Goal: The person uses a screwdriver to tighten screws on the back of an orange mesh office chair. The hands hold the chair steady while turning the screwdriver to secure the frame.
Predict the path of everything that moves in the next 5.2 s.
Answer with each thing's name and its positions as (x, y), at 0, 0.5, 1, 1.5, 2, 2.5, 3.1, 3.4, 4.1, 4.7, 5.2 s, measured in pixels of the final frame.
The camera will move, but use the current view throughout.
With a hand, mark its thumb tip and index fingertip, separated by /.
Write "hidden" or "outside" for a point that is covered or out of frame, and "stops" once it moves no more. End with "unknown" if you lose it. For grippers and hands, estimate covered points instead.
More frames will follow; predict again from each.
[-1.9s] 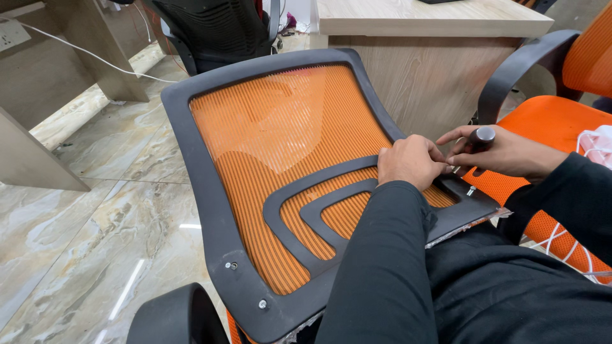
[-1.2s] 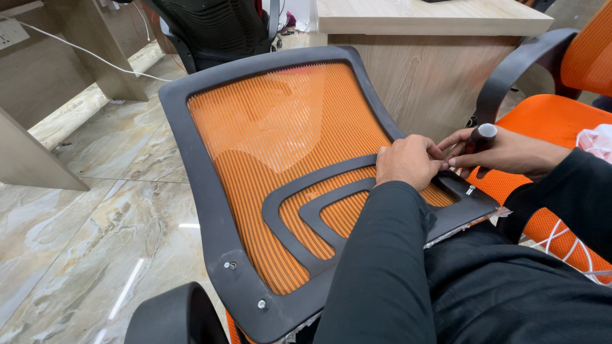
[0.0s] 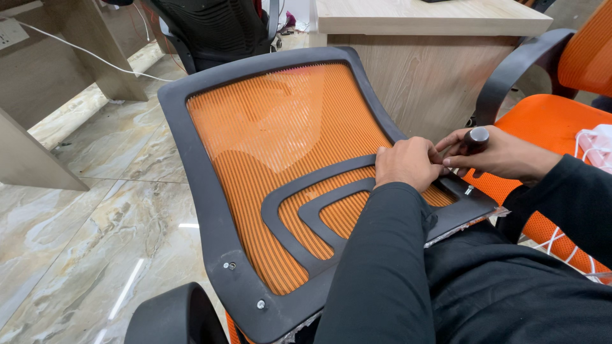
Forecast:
red and black screwdriver: (472, 143) (469, 141) (466, 143) (473, 128) (502, 113) (496, 116) (502, 114) (503, 112) (505, 112) (502, 112) (500, 115)
left hand: (443, 171)/(437, 167) (439, 168)/(434, 162) (438, 165)/(444, 152) (437, 169)/(441, 152) (445, 172)/(446, 168) (440, 168)/(446, 165) (445, 166)/(444, 163) (447, 167)/(443, 163) (447, 166)/(443, 164) (449, 167)/(444, 161) (453, 163)/(452, 157)
right hand: (446, 161)/(435, 153) (444, 158)/(440, 154) (442, 160)/(442, 153) (452, 142)/(452, 135) (499, 85)/(485, 96) (488, 92)/(475, 105) (504, 82)/(485, 99) (506, 80)/(484, 97) (508, 77)/(488, 90) (500, 84)/(483, 95) (494, 89)/(482, 88)

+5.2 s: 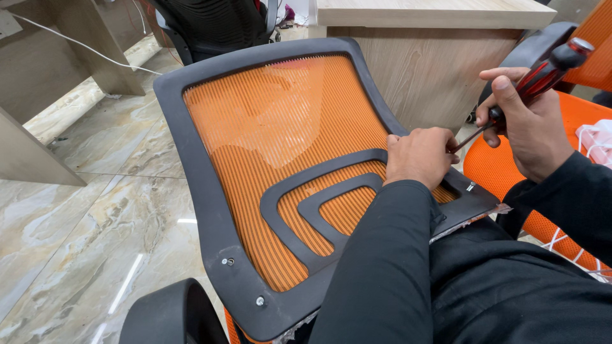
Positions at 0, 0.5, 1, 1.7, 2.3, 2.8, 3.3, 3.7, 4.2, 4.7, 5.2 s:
red and black screwdriver: (504, 107) (497, 105) (485, 89) stops
left hand: (454, 157)/(453, 150) (450, 156)/(452, 148) (447, 155)/(450, 145) (446, 155)/(449, 143) (444, 158)/(450, 142) (446, 158)/(450, 140) (449, 162)/(450, 145) (445, 162)/(447, 149) (447, 162)/(441, 155) stops
right hand: (498, 80)/(485, 79) (500, 80)/(504, 51) (499, 88)/(508, 52) (500, 85)/(501, 59) (498, 89)/(503, 58) (490, 88)/(502, 52) (490, 88)/(504, 52) (493, 88)/(507, 55) (498, 88)/(511, 51) (498, 88)/(509, 49) (491, 90)/(505, 52)

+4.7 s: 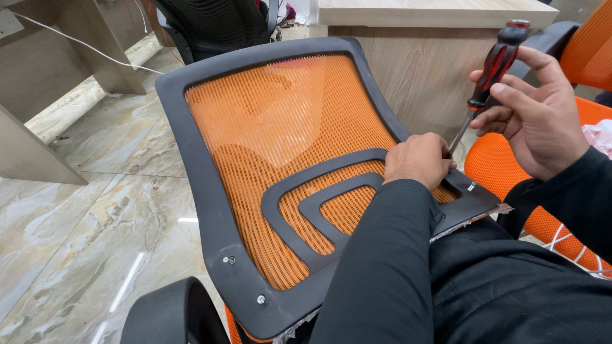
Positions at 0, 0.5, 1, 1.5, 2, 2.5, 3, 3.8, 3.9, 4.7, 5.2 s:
red and black screwdriver: (482, 90) (485, 90) (489, 92) (492, 90) (488, 90) (488, 89) (489, 91) (522, 83) (521, 86) (520, 91) (520, 93)
orange mesh chair backrest with gray frame: (296, 169) (296, 169) (297, 169) (297, 170) (296, 170) (295, 168) (297, 169) (297, 171) (297, 171) (293, 169) (282, 167)
left hand: (455, 163)/(446, 159) (451, 162)/(445, 156) (452, 162)/(445, 155) (451, 162)/(444, 155) (454, 162)/(447, 155) (453, 160)/(446, 153) (453, 160)/(447, 153) (507, 183)/(485, 164) (493, 196)/(486, 186) (483, 190)/(478, 182) (465, 174)/(457, 165)
right hand: (501, 88)/(512, 49) (493, 90)/(508, 52) (496, 92)/(509, 59) (505, 86)/(514, 57) (501, 84)/(504, 65) (497, 92)/(503, 64) (498, 90)/(502, 66) (535, 73)/(574, 36) (535, 74)/(573, 37) (535, 73)/(564, 39) (534, 79)/(576, 46)

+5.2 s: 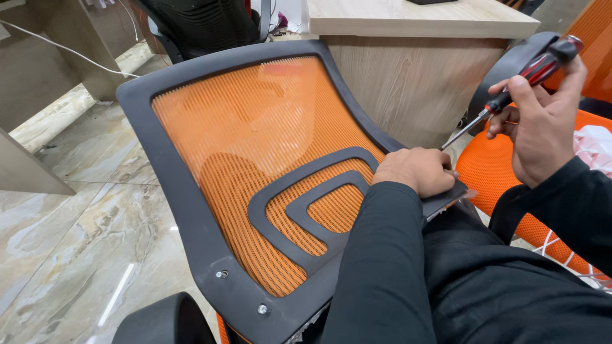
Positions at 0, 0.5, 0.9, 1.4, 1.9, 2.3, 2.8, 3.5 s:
left hand: (454, 177)/(447, 169) (447, 165)/(434, 159) (450, 166)/(435, 158) (451, 166)/(438, 161) (452, 166)/(440, 161) (454, 165)/(442, 162) (455, 164)/(442, 162) (451, 163)/(447, 151)
right hand: (518, 85)/(557, 53) (514, 91)/(583, 42) (515, 92)/(585, 44) (521, 89)/(586, 42) (523, 93)/(590, 40) (533, 90)/(591, 42) (533, 85)/(590, 39) (515, 95)/(580, 42)

